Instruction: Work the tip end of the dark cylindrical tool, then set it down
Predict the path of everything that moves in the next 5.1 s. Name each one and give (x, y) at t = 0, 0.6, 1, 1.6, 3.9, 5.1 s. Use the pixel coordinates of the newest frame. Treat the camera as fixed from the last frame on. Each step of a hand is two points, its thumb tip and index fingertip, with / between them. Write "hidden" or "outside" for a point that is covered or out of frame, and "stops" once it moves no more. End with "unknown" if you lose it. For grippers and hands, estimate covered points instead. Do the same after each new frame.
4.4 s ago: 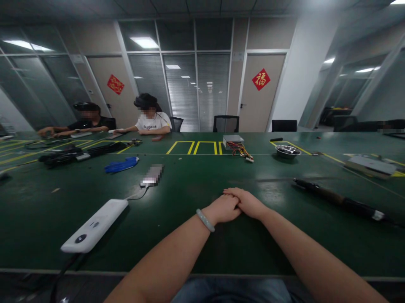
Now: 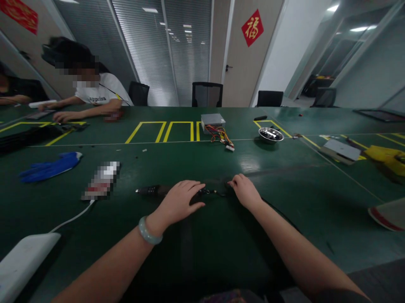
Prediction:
dark cylindrical corded electric screwdriver: (174, 191) (174, 190) (174, 189) (173, 191) (269, 177) (269, 177)
left hand: (203, 203)/(204, 185) (207, 196)/(207, 193) (207, 195)/(207, 193) (207, 196)/(206, 192) (204, 199)/(208, 184) (205, 206)/(211, 191)
right hand: (230, 183)/(232, 185) (220, 186)/(219, 186) (218, 193)/(216, 191) (214, 194)/(212, 193) (243, 188)/(245, 174) (237, 177)/(241, 163)

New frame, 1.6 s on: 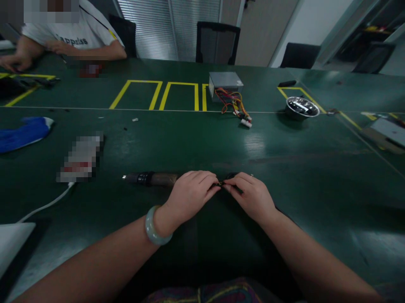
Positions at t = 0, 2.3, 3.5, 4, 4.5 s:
dark cylindrical corded electric screwdriver: (172, 180) (309, 170) (309, 170) (301, 163) (199, 182)
left hand: (219, 189)/(217, 183) (214, 194)/(220, 173) (216, 203)/(224, 183) (216, 202)/(225, 183) (213, 199)/(229, 177)
right hand: (228, 187)/(225, 184) (268, 182)/(273, 162) (261, 167)/(269, 147) (322, 165)/(322, 169) (230, 178)/(229, 169)

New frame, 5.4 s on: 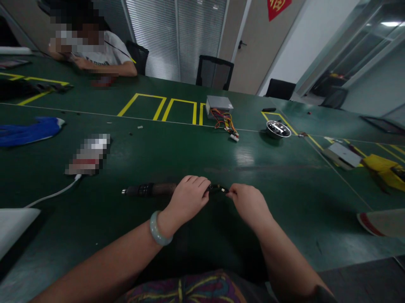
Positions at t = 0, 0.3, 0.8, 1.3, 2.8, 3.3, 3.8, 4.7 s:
dark cylindrical corded electric screwdriver: (170, 189) (169, 189) (170, 187) (169, 188) (204, 182) (247, 181) (297, 179) (297, 179)
left hand: (207, 191)/(211, 186) (210, 193)/(209, 189) (210, 192)/(210, 188) (210, 192)/(210, 189) (208, 193)/(216, 187) (205, 190)/(204, 172) (202, 189)/(203, 173) (203, 197)/(207, 180)
right hand: (230, 192)/(231, 195) (226, 184)/(223, 182) (221, 189)/(218, 186) (220, 190)/(216, 188) (247, 179)/(245, 179) unknown

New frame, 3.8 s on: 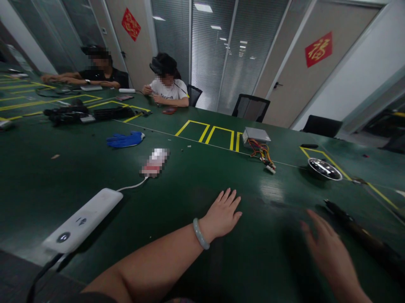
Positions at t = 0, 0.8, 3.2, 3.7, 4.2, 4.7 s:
dark cylindrical corded electric screwdriver: (368, 238) (368, 238) (288, 209) (213, 209) (216, 212) (220, 209)
left hand: (242, 214)/(242, 198) (240, 223)/(245, 207) (250, 218)/(249, 192) (244, 213)/(250, 193) (248, 226)/(243, 211) (250, 231)/(250, 210)
right hand: (308, 226)/(311, 211) (223, 236)/(221, 209) (316, 208)/(305, 210) (242, 212)/(238, 203) (262, 231)/(262, 224) (265, 224)/(260, 225)

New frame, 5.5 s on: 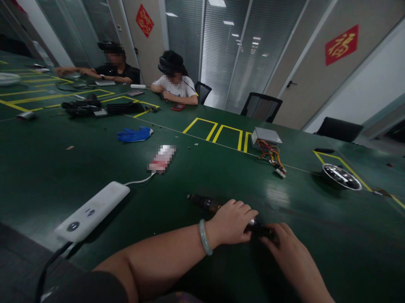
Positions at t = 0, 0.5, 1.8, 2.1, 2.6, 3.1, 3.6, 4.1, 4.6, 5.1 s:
left hand: (253, 232)/(257, 214) (254, 232)/(256, 215) (258, 231)/(263, 214) (258, 230)/(260, 218) (263, 240)/(261, 233) (266, 240)/(263, 234) (267, 237)/(266, 233) (265, 237)/(264, 234) (258, 244)/(265, 235) (257, 235)/(262, 229)
right hand: (266, 236)/(265, 229) (262, 230)/(263, 229) (291, 255)/(286, 252) (296, 228)/(288, 221) (276, 241)/(273, 239) (275, 241)/(273, 241) (275, 240)/(274, 240) (275, 239)/(272, 238) (273, 244)/(271, 243) (272, 234)/(267, 232)

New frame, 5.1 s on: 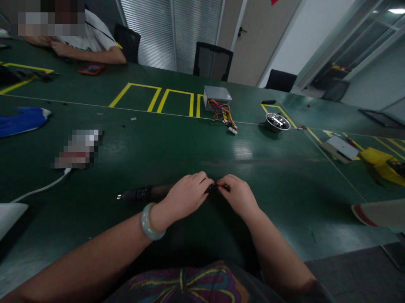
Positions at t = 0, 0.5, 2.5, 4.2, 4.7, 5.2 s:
dark cylindrical corded electric screwdriver: (166, 192) (168, 189) (299, 172) hidden hidden (247, 159)
left hand: (208, 193)/(212, 187) (210, 192)/(214, 187) (204, 189)/(207, 171) unknown
right hand: (222, 187)/(218, 187) (223, 188)/(219, 187) (255, 172)/(260, 160) unknown

